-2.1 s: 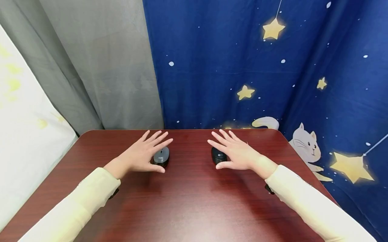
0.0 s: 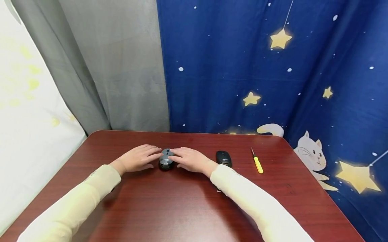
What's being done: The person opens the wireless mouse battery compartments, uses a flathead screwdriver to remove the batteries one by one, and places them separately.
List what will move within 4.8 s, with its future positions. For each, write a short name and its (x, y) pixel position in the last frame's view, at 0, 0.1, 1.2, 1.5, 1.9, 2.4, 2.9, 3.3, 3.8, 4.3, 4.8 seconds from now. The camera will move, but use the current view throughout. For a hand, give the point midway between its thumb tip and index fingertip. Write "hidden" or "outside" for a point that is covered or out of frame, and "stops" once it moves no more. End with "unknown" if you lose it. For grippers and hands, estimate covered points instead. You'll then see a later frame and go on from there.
gray and black wireless mouse: (166, 159) (166, 159) (166, 159) (166, 159) (167, 159) (167, 159) (168, 158) (169, 156) (172, 154) stops
left hand: (154, 161) (155, 161) (157, 163) (158, 161) (158, 161) (158, 160) (160, 158) (161, 156) (164, 154) (165, 152) (166, 150)
right hand: (169, 163) (168, 163) (167, 162) (167, 161) (167, 160) (167, 159) (168, 156) (171, 154) (173, 154) (176, 152) (176, 151)

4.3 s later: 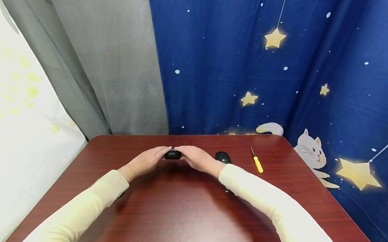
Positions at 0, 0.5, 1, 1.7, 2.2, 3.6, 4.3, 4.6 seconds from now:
gray and black wireless mouse: (173, 154) (173, 155) (174, 157) (176, 159) (178, 165) (183, 175) stops
black battery cover: hidden hidden hidden (177, 151) (179, 156) (184, 165) stops
left hand: (163, 154) (164, 152) (166, 151) (168, 152) (170, 156) (177, 171) stops
right hand: (174, 154) (175, 153) (176, 151) (179, 153) (181, 157) (187, 166) (182, 166) (179, 166)

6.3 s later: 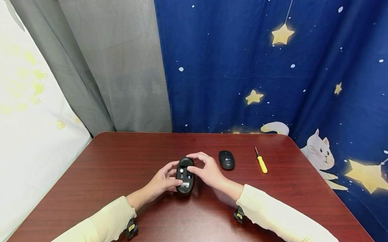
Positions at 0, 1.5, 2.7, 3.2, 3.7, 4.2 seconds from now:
black battery cover: (187, 162) (191, 144) (182, 150) (184, 153) stops
right hand: (184, 163) (189, 144) (181, 150) (183, 152) (182, 154) (181, 155)

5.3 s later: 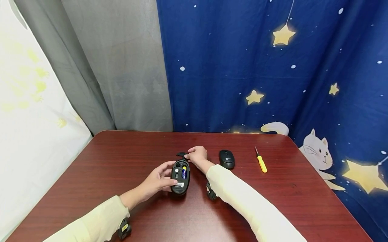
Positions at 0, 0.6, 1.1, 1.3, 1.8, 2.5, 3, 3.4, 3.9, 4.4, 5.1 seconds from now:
yellow-handled flathead screwdriver: (261, 160) (261, 160) (261, 160) (261, 160) (261, 160) (261, 160) (261, 160) (262, 160) (262, 159) (262, 158) (260, 150)
right hand: (182, 154) (191, 146) (209, 140) (217, 140) (237, 144) (260, 155) (259, 162) (258, 164) (259, 165) (260, 163) (258, 152)

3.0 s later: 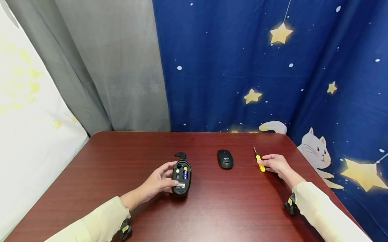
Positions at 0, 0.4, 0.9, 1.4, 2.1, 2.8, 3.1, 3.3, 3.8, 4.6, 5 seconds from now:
yellow-handled flathead screwdriver: (259, 159) (260, 159) (260, 159) (260, 158) (257, 149) (250, 139) (245, 138) (242, 138) (234, 143) (219, 143) (209, 143)
right hand: (257, 161) (256, 163) (257, 164) (258, 163) (257, 151) (253, 141) (250, 139) (247, 138) (238, 137) (220, 132) (210, 132)

